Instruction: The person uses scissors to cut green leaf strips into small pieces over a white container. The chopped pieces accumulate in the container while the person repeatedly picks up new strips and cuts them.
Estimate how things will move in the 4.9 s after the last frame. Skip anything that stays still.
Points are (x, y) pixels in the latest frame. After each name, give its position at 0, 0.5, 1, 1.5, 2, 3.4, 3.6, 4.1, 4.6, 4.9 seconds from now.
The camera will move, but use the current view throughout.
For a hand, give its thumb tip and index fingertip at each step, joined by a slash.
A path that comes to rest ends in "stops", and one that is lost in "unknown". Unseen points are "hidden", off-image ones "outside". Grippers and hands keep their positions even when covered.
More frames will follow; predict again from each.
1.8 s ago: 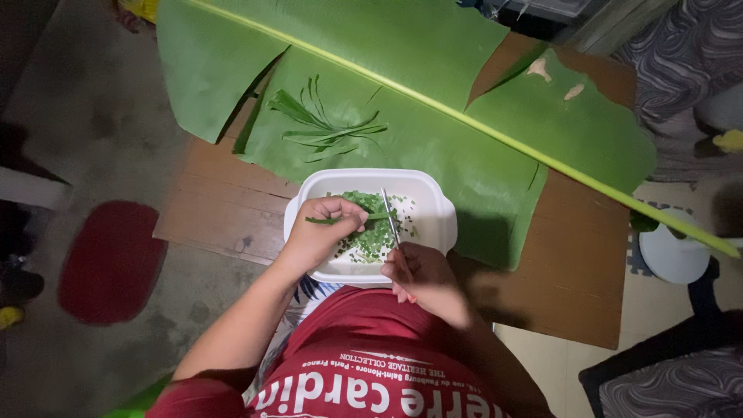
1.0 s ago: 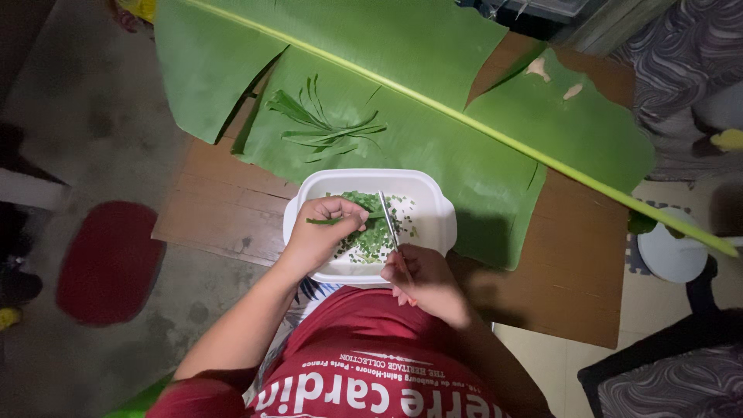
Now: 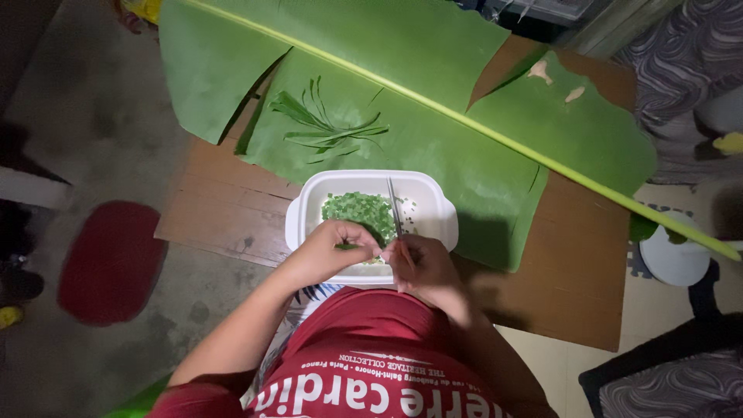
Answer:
red-handled scissors: (399, 233) (413, 230) (404, 245) (400, 240) (404, 243) (397, 245) (395, 243) (393, 246) stops
narrow green leaf strip: (352, 246) (370, 242) (363, 208) (368, 212) (367, 213) (370, 216) stops
left hand: (372, 254)/(377, 254) (349, 245)/(349, 247) (332, 217)/(335, 215) (345, 220)/(346, 220) (344, 219)/(345, 218) (353, 221)/(355, 223) stops
right hand: (385, 254)/(385, 260) (397, 249)/(396, 252) (392, 277)/(391, 271) (388, 264)/(388, 269) (391, 267)/(392, 271) (385, 274)/(390, 276) (383, 269)/(390, 273) (381, 272)/(387, 276) stops

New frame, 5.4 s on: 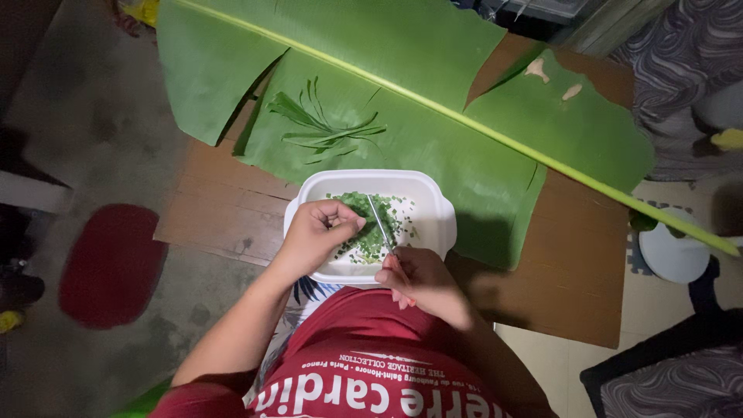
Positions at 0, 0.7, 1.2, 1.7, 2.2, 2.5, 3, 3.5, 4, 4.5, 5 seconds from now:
red-handled scissors: (389, 247) (408, 227) (413, 229) (397, 241) (398, 245) stops
narrow green leaf strip: (369, 221) (372, 241) (368, 221) (367, 216) (369, 217) stops
left hand: (357, 226)/(360, 227) (358, 248)/(359, 251) (344, 227)/(349, 227) (344, 225)/(347, 223) (346, 225)/(349, 225) (349, 228)/(352, 228) (354, 228)/(357, 228) stops
right hand: (378, 275)/(387, 280) (391, 246)/(391, 249) (395, 253)/(393, 250) (384, 266)/(387, 271) (387, 274)/(389, 276) stops

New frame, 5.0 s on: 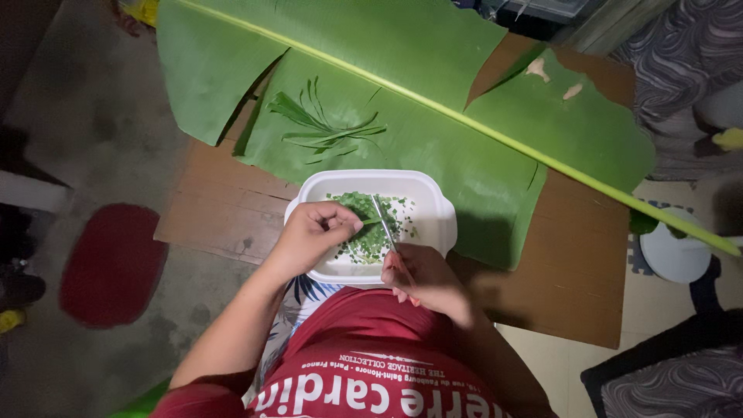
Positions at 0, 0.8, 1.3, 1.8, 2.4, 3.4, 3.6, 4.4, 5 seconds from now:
red-handled scissors: (392, 246) (391, 246) (388, 247) (385, 247) (400, 240) (396, 239) (397, 239) (412, 218) (424, 211)
broad green leaf strip: hidden hidden hidden hidden hidden (326, 141) (326, 139) (365, 186) (360, 223)
left hand: (354, 229)/(359, 227) (357, 230)/(362, 227) (362, 227)/(363, 228) (364, 227)/(366, 229) (362, 227)/(349, 230) (327, 156)/(321, 150) (319, 142)/(314, 140) (362, 183)/(366, 184) (362, 232)/(361, 231)
right hand: (382, 273)/(390, 280) (380, 273)/(390, 280) (378, 277)/(391, 281) (376, 280)/(384, 280) (383, 267)/(392, 266) (382, 265)/(388, 267) (384, 267)/(389, 268) (401, 229)/(391, 238) (389, 232)/(393, 223)

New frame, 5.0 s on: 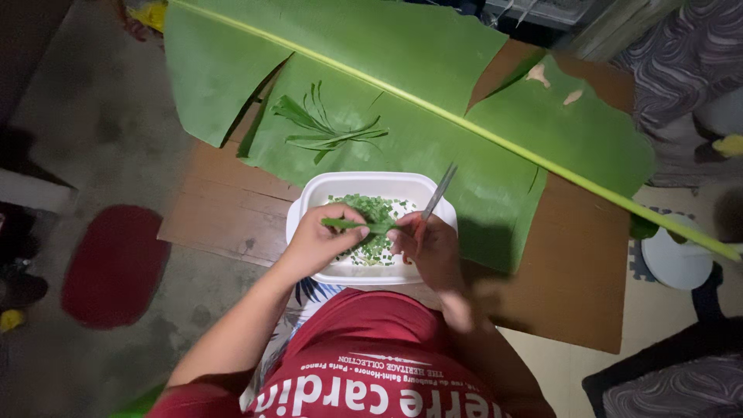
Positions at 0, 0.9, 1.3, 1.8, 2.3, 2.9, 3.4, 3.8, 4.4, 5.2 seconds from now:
red-handled scissors: (426, 214) (409, 238) (402, 235) (402, 234) (404, 241) (405, 238) (403, 242) (400, 240) (404, 241) (399, 239)
broad green leaf strip: (362, 225) (352, 203) (354, 205) (359, 210) (360, 210) (359, 209) (359, 209) (362, 212) (360, 210) (366, 215)
left hand: (364, 234)/(363, 233) (333, 211)/(336, 210) (335, 213)/(337, 212) (340, 217)/(342, 216) (343, 218)/(344, 217) (343, 217)/(344, 216) (343, 216)/(344, 215) (348, 219)/(349, 219) (346, 216)/(346, 217) (354, 221)/(354, 222)
right hand: (391, 234)/(395, 226) (399, 268)/(392, 240) (403, 283)/(392, 253) (404, 281)/(390, 248) (393, 268)/(394, 267) (393, 273)/(394, 263) (391, 268)/(394, 267) (386, 261)/(391, 266) (394, 266)/(398, 270) (387, 263)/(396, 271)

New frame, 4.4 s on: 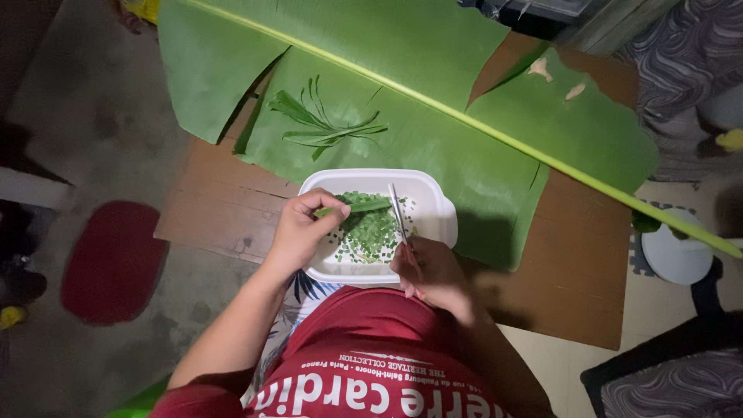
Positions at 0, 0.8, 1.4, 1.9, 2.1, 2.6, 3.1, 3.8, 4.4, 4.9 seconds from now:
broad green leaf strip: (359, 207) (365, 211) (365, 212) (363, 212) (367, 214) (373, 236) (375, 249) (364, 220) (366, 205) (367, 207)
left hand: (345, 213)/(345, 213) (353, 218)/(353, 218) (354, 218)/(356, 218) (354, 217)/(356, 217) (357, 219)/(357, 220) (361, 241)/(363, 240) (360, 251)/(357, 254) (337, 225)/(341, 223) (341, 214)/(340, 214) (341, 215)/(340, 214)
right hand: (393, 263)/(398, 267) (387, 260)/(395, 268) (384, 262)/(391, 269) (386, 267)/(390, 271) (382, 264)/(391, 271) (388, 256)/(384, 256) (396, 253)/(396, 258) (395, 257)/(395, 252) (390, 260)/(387, 257) (387, 254)/(386, 255)

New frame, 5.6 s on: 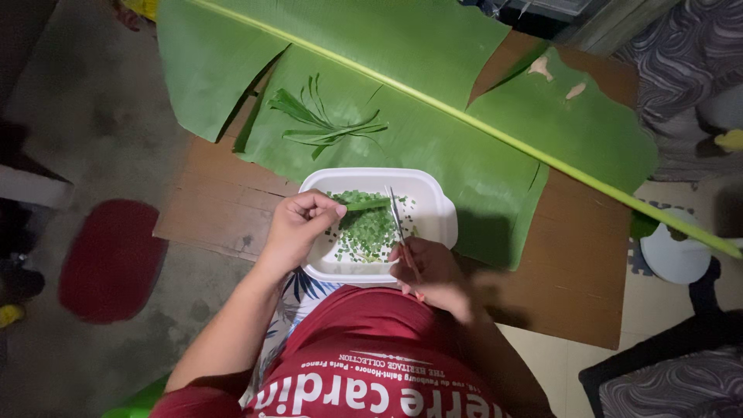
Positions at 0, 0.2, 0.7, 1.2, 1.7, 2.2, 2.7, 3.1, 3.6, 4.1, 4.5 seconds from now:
broad green leaf strip: (365, 206) (366, 208) (368, 210) (370, 213) (370, 211) (372, 213) (371, 210) (375, 217) stops
left hand: (339, 213)/(340, 212) (342, 216)/(342, 215) (345, 218)/(345, 217) (350, 219)/(350, 220) (351, 217)/(349, 218) (354, 220)/(355, 221) (354, 218)/(354, 218) (362, 223)/(360, 225) stops

